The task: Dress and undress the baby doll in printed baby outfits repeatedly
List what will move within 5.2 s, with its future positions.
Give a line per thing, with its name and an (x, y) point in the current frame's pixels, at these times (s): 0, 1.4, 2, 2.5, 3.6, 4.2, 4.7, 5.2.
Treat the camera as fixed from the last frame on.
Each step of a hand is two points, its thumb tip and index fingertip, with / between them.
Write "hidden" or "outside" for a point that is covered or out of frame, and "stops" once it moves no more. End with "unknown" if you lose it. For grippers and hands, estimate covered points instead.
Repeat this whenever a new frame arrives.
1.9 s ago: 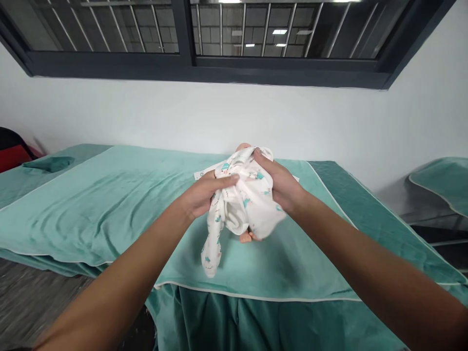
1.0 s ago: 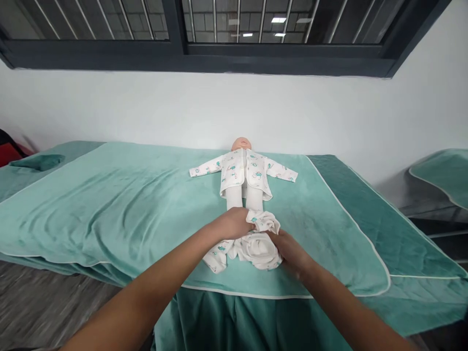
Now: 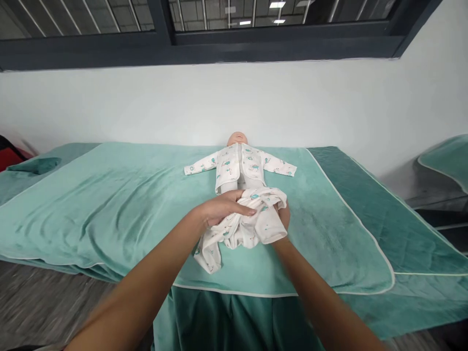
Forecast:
white printed baby pants: (245, 224) (233, 202) (233, 205) (233, 200) (238, 232) (239, 226) (231, 221) (233, 225)
left hand: (259, 212)/(262, 201) (238, 179)/(237, 180) (233, 178)/(234, 184) (230, 174)/(231, 181) (225, 230)/(225, 232) (226, 218)/(223, 223) (217, 201)/(213, 209) (218, 210)/(217, 208)
right hand: (263, 198)/(258, 198) (238, 168)/(240, 172) (234, 173)/(228, 172) (236, 198)/(230, 197) (236, 210)/(239, 208) (231, 206)/(237, 208) (236, 210)/(233, 209) (238, 213)/(232, 209)

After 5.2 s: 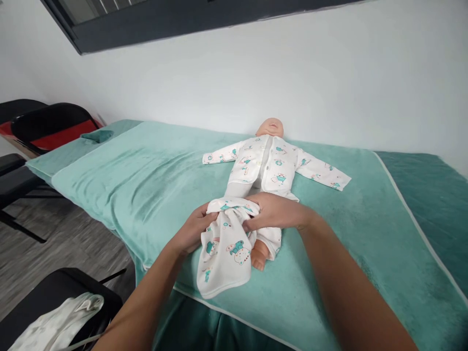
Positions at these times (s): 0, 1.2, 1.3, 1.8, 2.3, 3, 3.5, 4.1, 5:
white printed baby pants: (234, 239) (234, 230) (234, 227) (242, 221) (236, 218) (240, 216) (248, 219) stops
baby doll: (259, 185) (258, 183) (257, 183) (259, 181) (256, 182) (257, 182) (253, 178) stops
left hand: (220, 215)/(222, 211) (228, 193)/(224, 188) (230, 192)/(224, 185) (222, 206)/(219, 221) (219, 184)/(218, 192) (222, 176)/(222, 183) (238, 179)/(235, 174) (251, 169)/(250, 173) (202, 173)/(201, 173)
right hand: (240, 229)/(237, 219) (242, 216)/(241, 214) (244, 213)/(241, 212) (248, 195)/(248, 196) (240, 212)/(244, 211) (240, 198)/(237, 193) (266, 184)/(276, 181) (262, 177)/(267, 184) (342, 202)/(347, 199)

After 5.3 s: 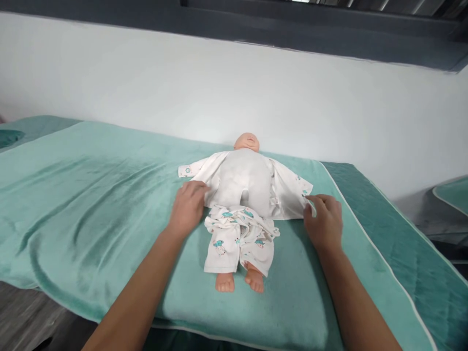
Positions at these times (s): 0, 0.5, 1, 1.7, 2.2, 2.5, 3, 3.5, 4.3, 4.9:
white printed baby pants: (241, 237) (241, 237) (240, 238) (244, 226) (245, 229) (243, 228) (246, 227) (248, 226) (249, 231) (245, 231)
left hand: (200, 198)/(209, 192) (209, 208)/(214, 212) (218, 218)/(221, 213) (217, 194)/(212, 196) (220, 200)/(218, 201) (219, 222)/(229, 209) (224, 220)/(231, 208) (234, 221)/(238, 209) (213, 192)/(217, 192) (225, 203)/(222, 200)
right hand: (305, 205)/(300, 198) (272, 214)/(273, 221) (271, 232)/(274, 230) (275, 202)/(278, 205) (270, 204)/(267, 207) (265, 215)/(259, 211) (271, 225)/(267, 214) (257, 216)/(252, 205) (278, 204)/(275, 201) (271, 207)/(276, 206)

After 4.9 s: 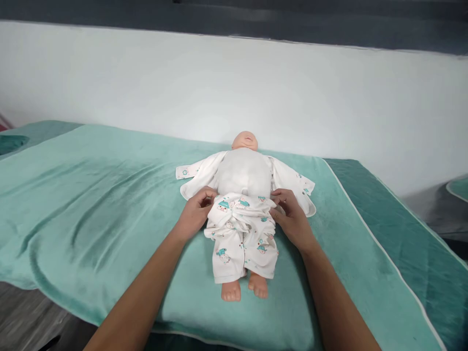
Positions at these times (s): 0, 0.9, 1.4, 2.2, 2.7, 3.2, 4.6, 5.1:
white printed baby pants: (243, 232) (242, 224) (243, 219) (244, 227) (245, 226) (246, 219) stops
left hand: (222, 203)/(219, 200) (229, 181)/(224, 181) (227, 166)/(223, 164) (222, 193)/(220, 192) (216, 192)/(215, 186) (220, 183)/(220, 175) (232, 189)/(234, 173) (231, 184)/(234, 174)
right hand: (270, 207)/(274, 206) (260, 190)/(272, 191) (264, 171)/(272, 168) (270, 192)/(272, 190) (267, 189)/(268, 181) (267, 183)/(266, 178) unknown

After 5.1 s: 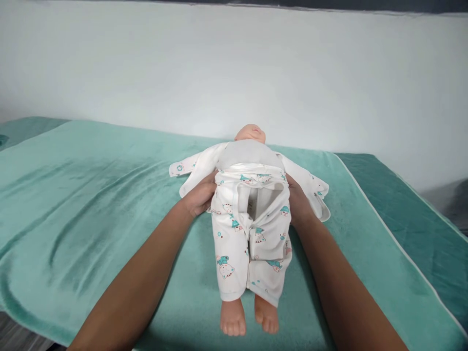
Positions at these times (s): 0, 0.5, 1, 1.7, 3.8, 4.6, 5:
white printed baby pants: (250, 230) (246, 228) (249, 229) (248, 232) (248, 214) (248, 208) (244, 212)
left hand: (232, 188)/(236, 175) (229, 191)/(234, 174) (225, 190)/(227, 178) (224, 172)/(219, 175) unknown
right hand: (268, 180)/(269, 178) (268, 181)/(272, 176) (270, 180)/(267, 177) (280, 184)/(282, 179) (266, 155)/(256, 152) unknown

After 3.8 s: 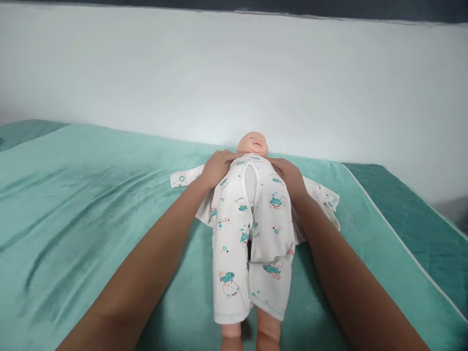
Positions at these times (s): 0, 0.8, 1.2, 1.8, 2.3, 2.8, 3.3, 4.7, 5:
white printed baby pants: (252, 229) (252, 224) (249, 232) (248, 237) (248, 252) (253, 247) (253, 275) (256, 242) (253, 244)
baby doll: (252, 210) (252, 211) (251, 224) (251, 224) (251, 224) (251, 224) (251, 224) (255, 223) (254, 224)

